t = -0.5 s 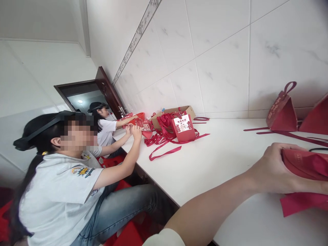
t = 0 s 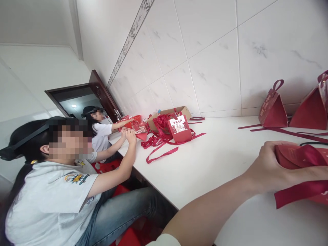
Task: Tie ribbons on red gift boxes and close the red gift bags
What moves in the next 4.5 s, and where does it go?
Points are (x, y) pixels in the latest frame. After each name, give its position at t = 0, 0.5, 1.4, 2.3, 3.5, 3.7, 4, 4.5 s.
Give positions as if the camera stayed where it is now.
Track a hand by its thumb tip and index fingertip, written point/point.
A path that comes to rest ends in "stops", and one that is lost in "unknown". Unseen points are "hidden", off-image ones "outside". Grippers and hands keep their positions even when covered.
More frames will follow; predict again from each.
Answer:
red gift box with ribbon bow: (305, 171) (325, 174) outside outside outside outside (327, 162) outside
left hand: outside outside/(288, 141) (298, 151)/(291, 160) (317, 159)/(274, 132) outside (285, 147)/(280, 147) (289, 149)/(283, 147) outside

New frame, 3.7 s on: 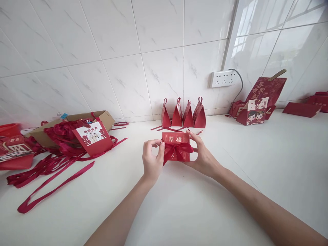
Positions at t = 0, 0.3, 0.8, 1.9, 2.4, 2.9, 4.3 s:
red gift box with ribbon bow: (176, 147) (175, 148) (176, 148) (178, 145) (194, 129) (185, 142) (178, 145)
left hand: (162, 144)/(160, 144) (164, 144)/(163, 143) (179, 158)/(181, 160) (177, 154)/(168, 135) (160, 144)/(161, 138) (172, 150)/(161, 130) (173, 153)/(174, 152)
right hand: (180, 160)/(188, 133) (181, 162)/(185, 132) (181, 161)/(186, 133) (182, 159)/(187, 131) (212, 127)/(192, 128) (202, 137)/(186, 141) (182, 157)/(187, 135)

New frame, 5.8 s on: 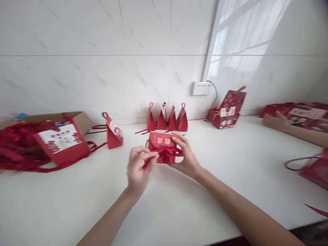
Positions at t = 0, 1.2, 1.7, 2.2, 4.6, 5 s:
red gift box with ribbon bow: (163, 147) (262, 234) hidden hidden hidden hidden
right hand: (166, 160)/(171, 138) outside unknown

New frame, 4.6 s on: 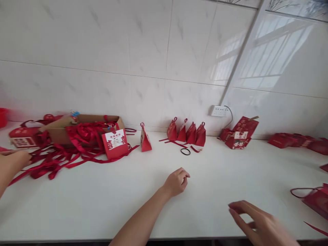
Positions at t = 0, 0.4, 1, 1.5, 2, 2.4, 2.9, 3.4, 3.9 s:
red gift bag with cartoon wedding couple: (146, 140) (146, 140) (155, 140) (189, 165) (199, 168) (201, 172) (205, 175) stops
left hand: (184, 178)/(189, 179) (155, 157)/(149, 150) (153, 144)/(149, 143) (181, 169)/(180, 160) (190, 158)/(187, 156) (192, 157)/(191, 162) (196, 159)/(196, 167) (194, 159)/(193, 168) (194, 158)/(192, 168)
right hand: (219, 206)/(218, 207) (175, 175)/(172, 175) (175, 168)/(173, 169) (198, 153)/(194, 151) (199, 156)/(198, 155) (198, 160)/(198, 155) (199, 166)/(197, 164) (199, 166)/(195, 164) (198, 166)/(194, 164)

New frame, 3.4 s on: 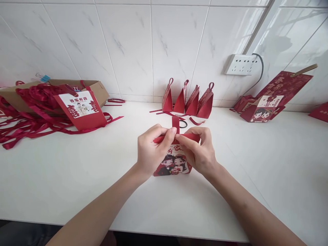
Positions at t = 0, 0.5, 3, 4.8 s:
red gift bag with cartoon wedding couple: (173, 156) (173, 156) (175, 165) (177, 153)
left hand: (174, 129)/(172, 142) (173, 127)/(170, 143) (180, 141)/(174, 147) unknown
right hand: (183, 140)/(174, 136) (184, 139)/(174, 136) (176, 142)/(175, 136) (231, 171)/(234, 148)

